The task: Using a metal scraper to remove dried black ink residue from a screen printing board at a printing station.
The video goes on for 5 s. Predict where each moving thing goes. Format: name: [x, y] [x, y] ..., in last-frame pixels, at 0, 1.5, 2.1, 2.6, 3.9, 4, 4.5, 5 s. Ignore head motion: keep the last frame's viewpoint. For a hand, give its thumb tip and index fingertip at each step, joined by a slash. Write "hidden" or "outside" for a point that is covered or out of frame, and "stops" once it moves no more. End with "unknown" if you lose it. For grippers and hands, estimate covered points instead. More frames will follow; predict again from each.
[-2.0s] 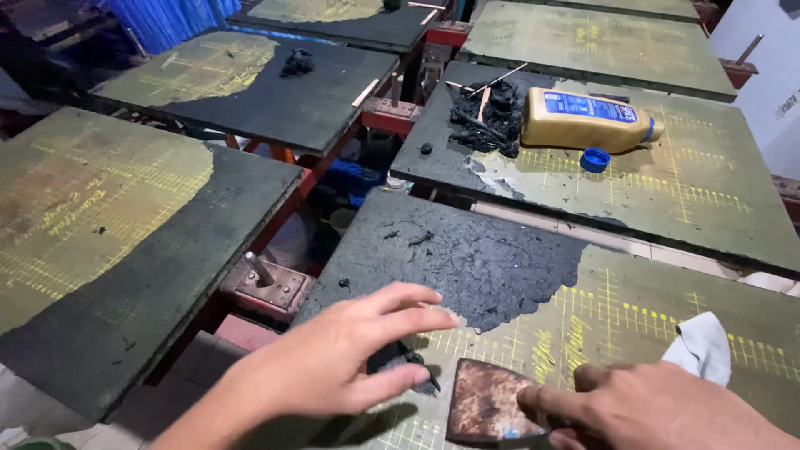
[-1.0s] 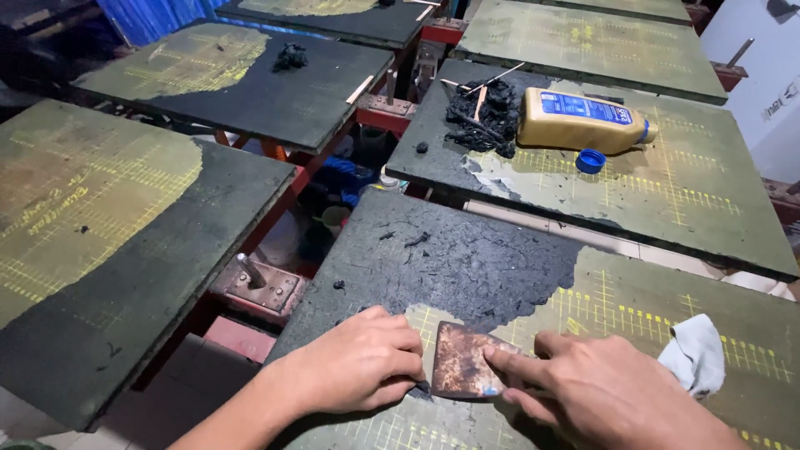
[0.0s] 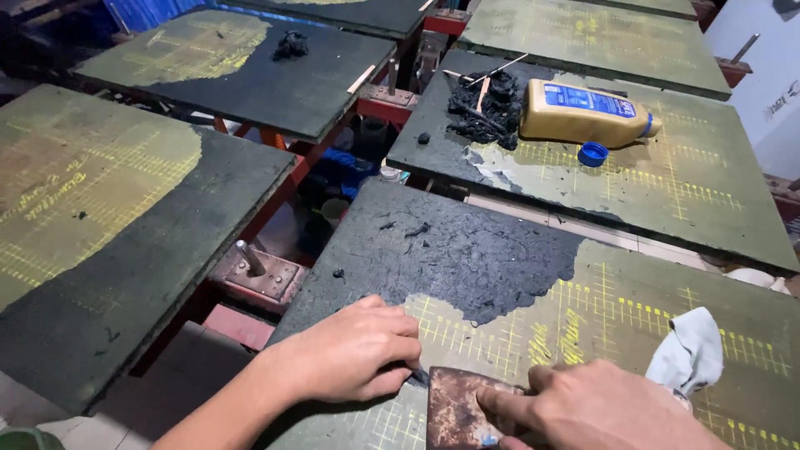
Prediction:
rusty metal scraper: [480, 411] [471, 403] [489, 361] [484, 363] stops
peeled strip of dried black ink: [419, 375] [416, 377] [405, 365] [415, 372] stops
left hand: [408, 372]/[401, 371] [406, 386]/[385, 388] [406, 342]/[423, 324] [405, 392]/[398, 387] [408, 387]/[398, 389] [408, 385]/[402, 388] [404, 391]/[406, 386] [405, 398]/[406, 386]
right hand: [499, 446]/[506, 413] [487, 437]/[507, 409] [507, 398]/[515, 376] [496, 402]/[508, 370] [496, 412]/[509, 381] [493, 409]/[509, 377] [499, 410]/[518, 382] [494, 409]/[515, 382]

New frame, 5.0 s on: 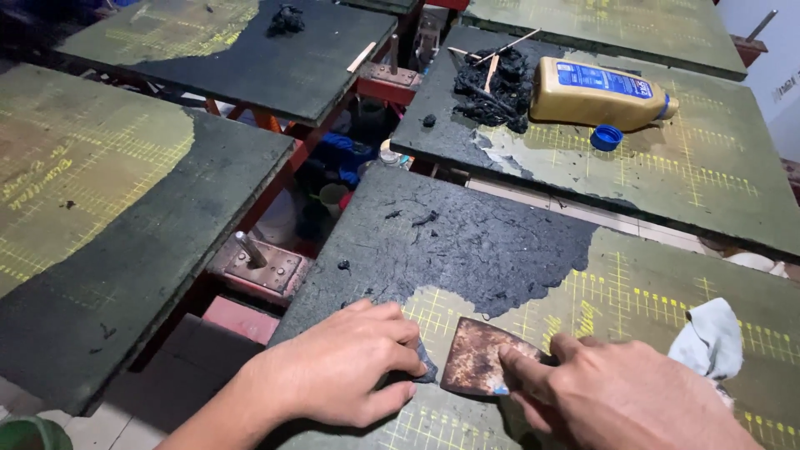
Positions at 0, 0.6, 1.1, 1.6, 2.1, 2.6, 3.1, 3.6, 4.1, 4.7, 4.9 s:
rusty metal scraper: [495, 361] [485, 356] [504, 366] [496, 356] [484, 355] [486, 363] [483, 367] [479, 380] [474, 390] stops
left hand: [416, 394]/[415, 380] [414, 393]/[404, 382] [413, 392]/[417, 379] [411, 394]/[423, 372] [409, 390]/[426, 365] [405, 383]/[427, 358] [406, 387]/[430, 355] [403, 384]/[433, 355] [401, 380]/[431, 354] [416, 359]/[427, 356] [415, 359]/[426, 359]
right hand: [507, 404]/[527, 376] [496, 403]/[510, 365] [508, 405]/[531, 380] [533, 406]/[518, 360] [496, 388]/[516, 370] [498, 406]/[508, 367] [494, 409]/[503, 369] [496, 423]/[487, 366] outside/[477, 373] outside/[472, 381] [490, 428]/[489, 389]

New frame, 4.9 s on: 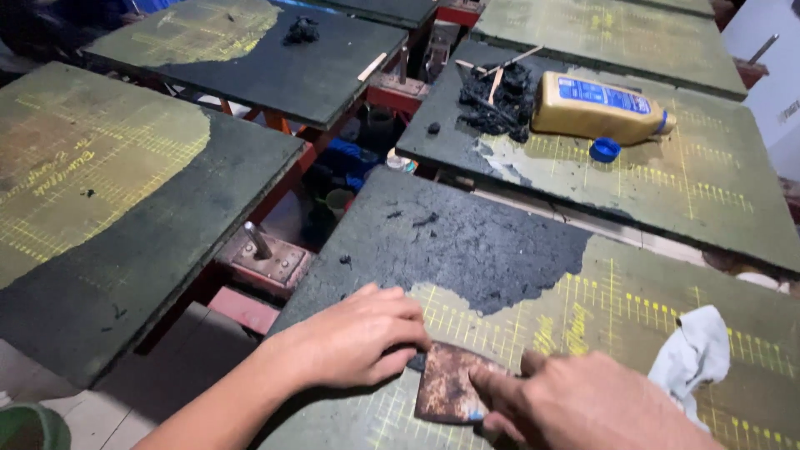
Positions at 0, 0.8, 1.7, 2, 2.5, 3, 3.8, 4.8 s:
rusty metal scraper: [468, 386] [492, 344] [484, 373] [472, 371] [482, 354] [482, 367] [470, 369] [480, 366]
peeled strip of dried black ink: [416, 361] [418, 362] [417, 359] [415, 362] [406, 338] [408, 346] [410, 359] [411, 358]
left hand: [413, 352]/[423, 353] [416, 361]/[411, 353] [410, 357]/[405, 353] [412, 355]/[403, 353] [410, 365]/[426, 371] [407, 363]/[414, 372] [397, 356]/[412, 360] [405, 357]/[404, 358]
right hand: [483, 421]/[483, 385] [511, 383]/[477, 313] [483, 408]/[482, 349] [467, 403]/[467, 351] [506, 388]/[479, 330] [493, 407]/[486, 347] [479, 410]/[473, 352] [493, 408]/[481, 344]

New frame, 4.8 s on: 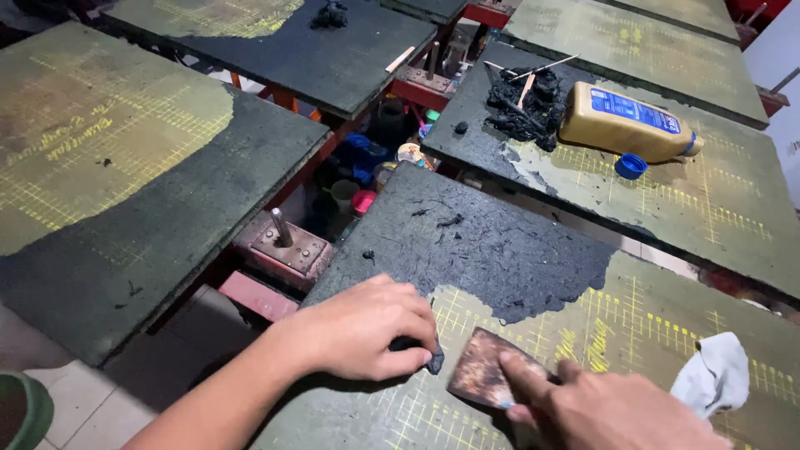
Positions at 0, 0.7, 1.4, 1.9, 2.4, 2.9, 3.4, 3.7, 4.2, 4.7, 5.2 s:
rusty metal scraper: [500, 374] [482, 360] [490, 374] [481, 376] [509, 347] [483, 379] [481, 371] [494, 362] [484, 360] [476, 348] [481, 370]
left hand: [429, 359]/[426, 359] [428, 352]/[424, 356] [430, 372]/[410, 373] [421, 360]/[445, 337] [417, 352]/[455, 339] [415, 369]/[421, 364] [412, 356]/[420, 344] [429, 352]/[445, 335] [427, 351]/[422, 350] [424, 340]/[428, 346] [426, 367]/[428, 348]
right hand: [512, 417]/[500, 351] [502, 394]/[483, 344] [494, 414]/[491, 356] [484, 415]/[480, 357] [525, 377]/[504, 331] [489, 416]/[481, 357] [499, 406]/[474, 349] [497, 395]/[497, 349] [485, 403]/[489, 338] [477, 384]/[480, 338] [485, 408]/[480, 355]

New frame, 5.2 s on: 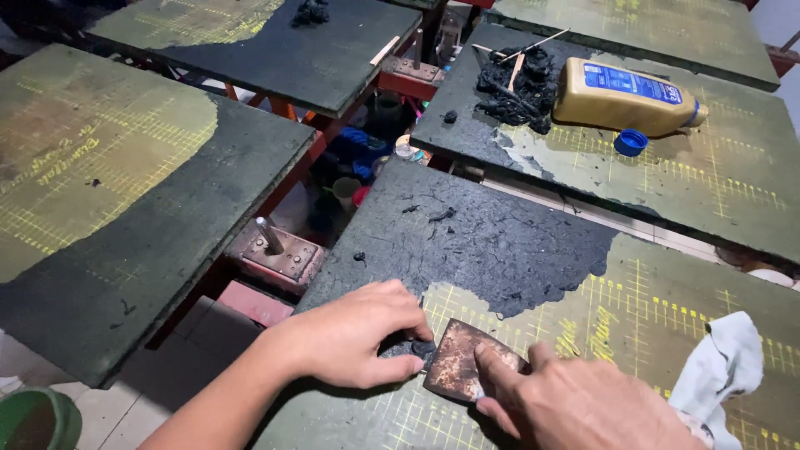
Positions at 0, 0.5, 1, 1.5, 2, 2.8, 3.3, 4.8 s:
rusty metal scraper: [478, 366] [473, 374] [520, 318] [496, 321] [471, 257] [474, 253] [451, 261] [452, 257]
left hand: [419, 368]/[422, 348] [419, 358]/[418, 352] [420, 334]/[445, 320] [423, 353]/[420, 343] [422, 276]/[384, 299] [431, 390]/[424, 372] [411, 284]/[416, 283] [414, 286]/[407, 300]
right hand: [482, 406]/[477, 351] [478, 413]/[481, 362] [533, 365]/[512, 302] [518, 340]/[488, 284] [549, 226]/[549, 230] [487, 135]/[467, 153] [471, 140]/[452, 160] [470, 134]/[449, 155]

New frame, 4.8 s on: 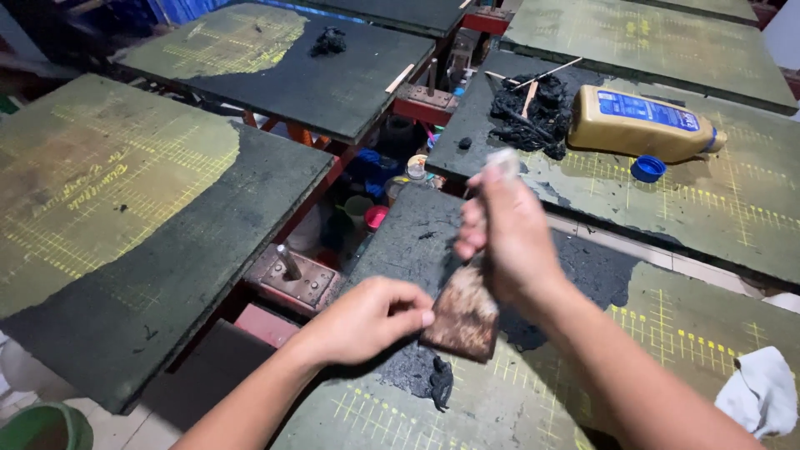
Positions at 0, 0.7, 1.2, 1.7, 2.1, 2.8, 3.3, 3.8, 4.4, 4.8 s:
rusty metal scraper: [471, 288] [468, 302] [469, 295] [467, 294] [469, 304] [466, 303] [465, 297] [462, 303] [471, 297] [476, 283]
left hand: [433, 316]/[426, 330] [424, 327]/[420, 341] [425, 321]/[423, 334] [430, 319]/[410, 331] [429, 328]/[411, 339] [429, 329]/[409, 340] [431, 322]/[415, 331] [425, 335]/[400, 338] [431, 326]/[419, 332] [436, 312]/[425, 321]
right hand: [489, 166]/[468, 186] [485, 187]/[476, 202] [484, 179]/[473, 196] [476, 177]/[478, 201] [468, 191]/[478, 207] [466, 193]/[477, 210] [474, 181]/[472, 199] [454, 195]/[465, 213] [479, 179]/[478, 202] [503, 163]/[491, 183]

